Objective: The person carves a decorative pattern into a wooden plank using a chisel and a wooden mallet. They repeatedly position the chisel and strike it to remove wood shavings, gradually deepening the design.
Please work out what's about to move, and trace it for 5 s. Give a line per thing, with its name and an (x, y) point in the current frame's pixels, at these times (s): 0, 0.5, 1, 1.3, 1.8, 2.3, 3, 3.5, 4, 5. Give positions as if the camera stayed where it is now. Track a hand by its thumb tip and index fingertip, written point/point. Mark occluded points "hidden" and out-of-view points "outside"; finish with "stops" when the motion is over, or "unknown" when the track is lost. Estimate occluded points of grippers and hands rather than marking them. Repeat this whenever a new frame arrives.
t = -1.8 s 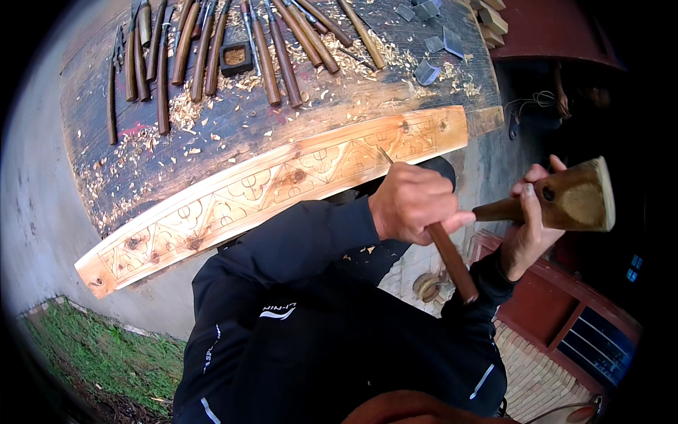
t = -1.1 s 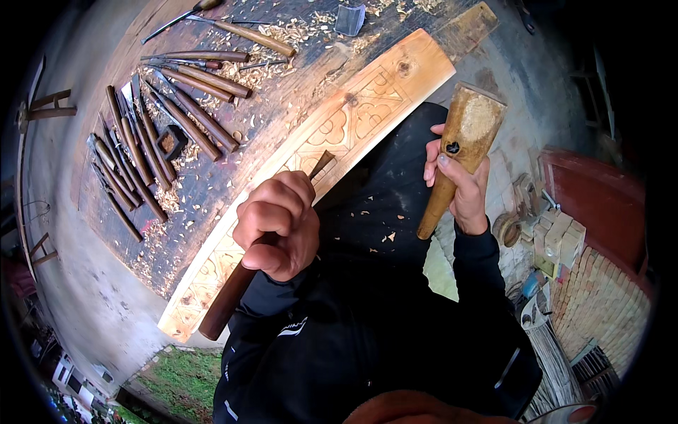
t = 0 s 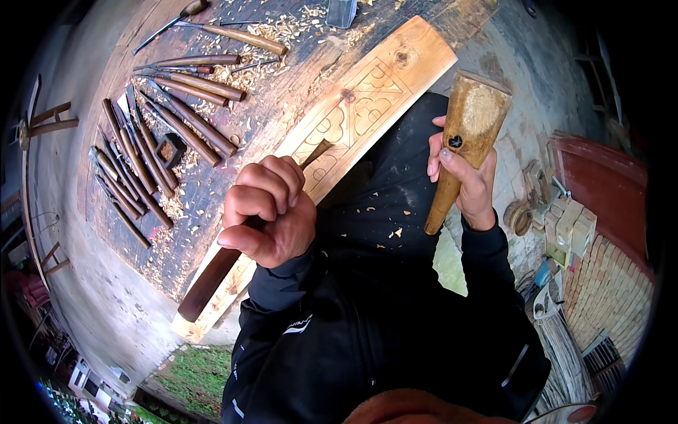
chisel with dark wooden handle: (256, 229) (260, 227) (278, 138) (274, 137) (140, 238) (102, 220) (107, 193) (125, 186) (188, 137) (204, 132)
wooden mallet: (462, 146) (449, 126) (522, 160) (471, 89) (466, 112) (429, 114) (440, 109) stops
right hand: (444, 150)/(438, 120) (426, 143)/(430, 118) unknown

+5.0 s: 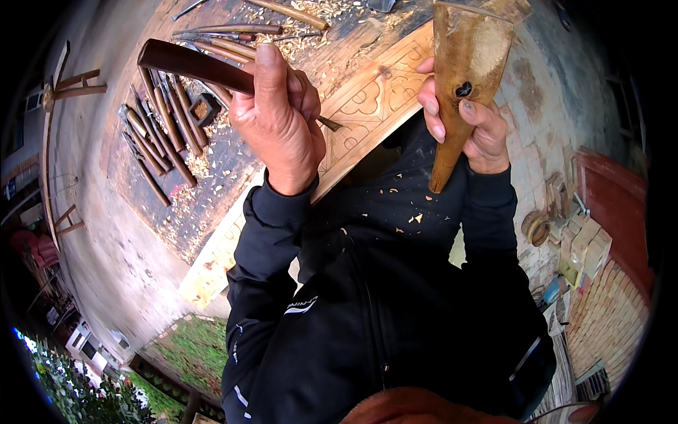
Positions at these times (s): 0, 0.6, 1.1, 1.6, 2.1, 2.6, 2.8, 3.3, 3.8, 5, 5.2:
chisel with dark wooden handle: (246, 82) (303, 87) (296, 84) (288, 79) (229, 100) (381, 70) (405, 77) (305, 75) (410, 76) (439, 116) (443, 119)
wooden mallet: (465, 90) hidden (384, 28) outside (440, 5) hidden hidden (553, 44) hidden hidden (557, 98)
left hand: (264, 50)/(279, 82) (337, 70)/(332, 102) (333, 62)/(330, 91) (340, 49)/(325, 99) (248, 49)/(267, 101) (431, 68)/(395, 99) (450, 77)/(425, 88) (369, 49)/(339, 109) (466, 90)/(432, 100) (480, 146)/(469, 129) (481, 147)/(474, 131)

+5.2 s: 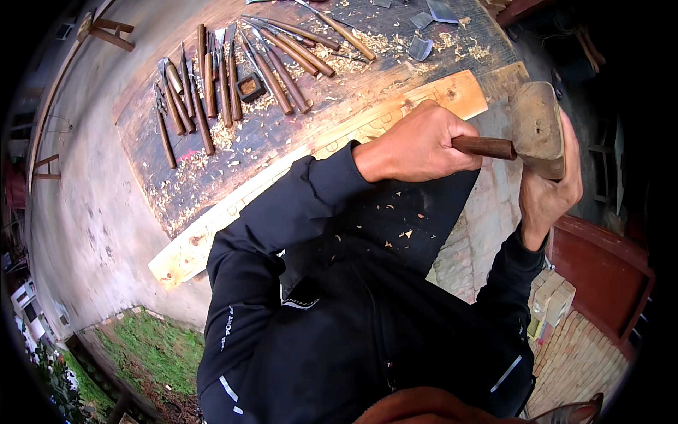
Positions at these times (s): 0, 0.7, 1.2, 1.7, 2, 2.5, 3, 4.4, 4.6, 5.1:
chisel with dark wooden handle: (458, 143) (313, 76) (332, 78) (329, 77) (331, 78) (354, 88) (363, 119) (345, 109) (385, 94) (429, 96)
wooden mallet: (539, 136) (490, 161) (482, 160) (481, 160) (481, 160) (477, 157) (593, 70) (492, 83) (520, 78) (627, 147)
left hand: (482, 165)/(478, 156) (309, 25)/(309, 80) (342, 38)/(337, 80) (334, 35)/(328, 81) (337, 37)/(331, 82) (386, 63)/(372, 102) (402, 99)/(377, 131) (364, 67)/(358, 109) (426, 79)/(404, 111) (458, 92)/(428, 117)
right hand: (549, 147)/(577, 128) (479, 155)/(470, 137) (469, 159)/(463, 139) unknown

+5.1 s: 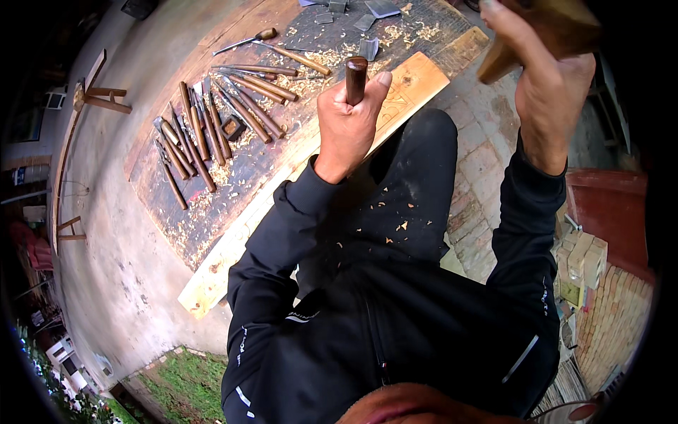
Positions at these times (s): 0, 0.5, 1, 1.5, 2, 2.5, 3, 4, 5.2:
chisel with dark wooden handle: (355, 93) (286, 109) (396, 117) (409, 129) (427, 157) (425, 150) (423, 142) (411, 140) (430, 156)
wooden mallet: (535, 32) (440, 72) (558, 113) (538, 129) (485, 122) (466, 115) (461, 115) (501, 96) (541, 141)
left hand: (380, 78)/(362, 112) (299, 75)/(308, 109) (421, 109)/(397, 124) (437, 118)/(409, 127) (454, 132)/(428, 147) (451, 131)/(428, 149) (449, 124)/(427, 142) (438, 124)/(406, 147) (453, 143)/(435, 155)
right hand: (488, 14)/outside (423, 95)/(434, 61) (538, 100)/(557, 65) (504, 120)/(527, 94) (461, 134)/(467, 125) (448, 140)/(460, 147) (454, 130)/(452, 138) (489, 104)/(513, 72) (498, 131)/(528, 102)

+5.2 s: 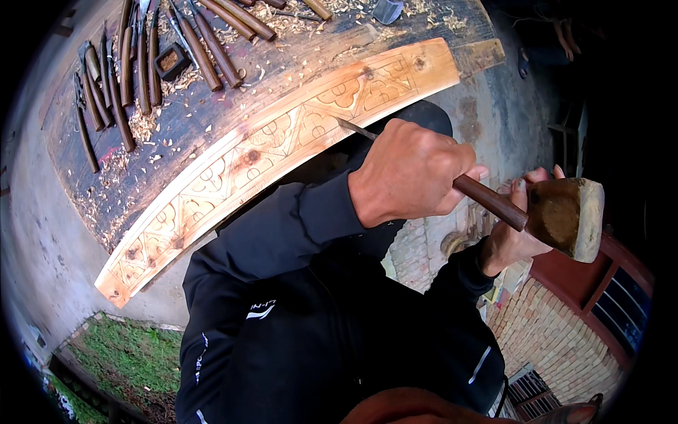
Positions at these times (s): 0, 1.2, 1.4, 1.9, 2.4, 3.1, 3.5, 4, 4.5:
chisel with dark wooden handle: (441, 174) (438, 176) (436, 180) (432, 192) (434, 195) (428, 170) (430, 145) (433, 148) (69, 83)
wooden mallet: (553, 212) (548, 237) (567, 286) (513, 190) (473, 158) (478, 156) (476, 159) (550, 176) (450, 148)
left hand: (473, 173)/(447, 175) (472, 173)/(424, 175) (473, 181)/(427, 179) (463, 202)/(445, 196) (470, 195)/(459, 189) (466, 165)/(437, 167) (474, 136)/(433, 143) (472, 140)/(435, 144) unknown
right hand: (517, 178)/(557, 171) (552, 200)/(593, 212) (555, 227)/(602, 238) (496, 173)/(505, 155) (464, 152)/(460, 137) (470, 155)/(457, 137) (471, 152)/(474, 133) (515, 158)/(546, 152) (438, 144)/(437, 118)

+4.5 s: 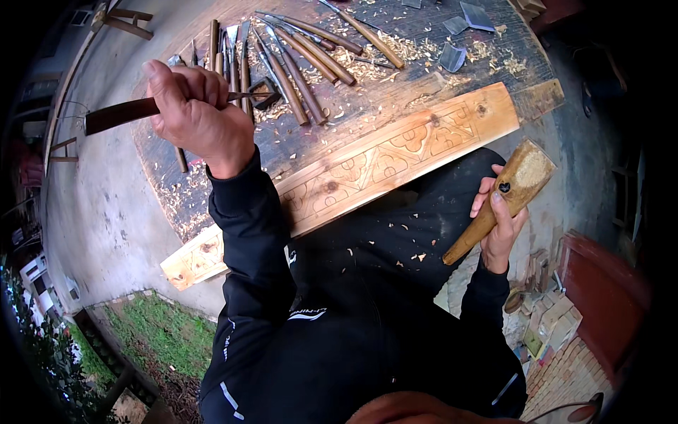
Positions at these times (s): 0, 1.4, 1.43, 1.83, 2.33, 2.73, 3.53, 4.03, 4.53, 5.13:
chisel with dark wooden handle: (178, 103) (278, 129) (281, 130) (295, 157) (299, 169) (320, 164) (294, 175) (279, 182) (320, 197) (414, 213)
wooden mallet: (505, 196) (499, 195) (499, 196) (499, 193) (498, 194) (498, 126) (452, 104) (384, 181) (398, 184) (611, 339)
left hand: (154, 67)/(197, 98) (228, 100)/(294, 120) (230, 104)/(297, 126) (245, 135)/(311, 160) (277, 133)/(323, 169) (342, 121)/(352, 164) (365, 133)/(328, 105) (300, 137)/(319, 171) (349, 149)/(351, 161) (444, 186)/(412, 201)
right hand: (494, 191)/(497, 165) (489, 190)/(490, 168) (489, 190)/(490, 168) (488, 190)/(491, 166) (487, 188)/(484, 179) (465, 156)/(497, 114) (344, 154)/(322, 141) (419, 146)/(437, 136) (423, 168)/(447, 132) unknown

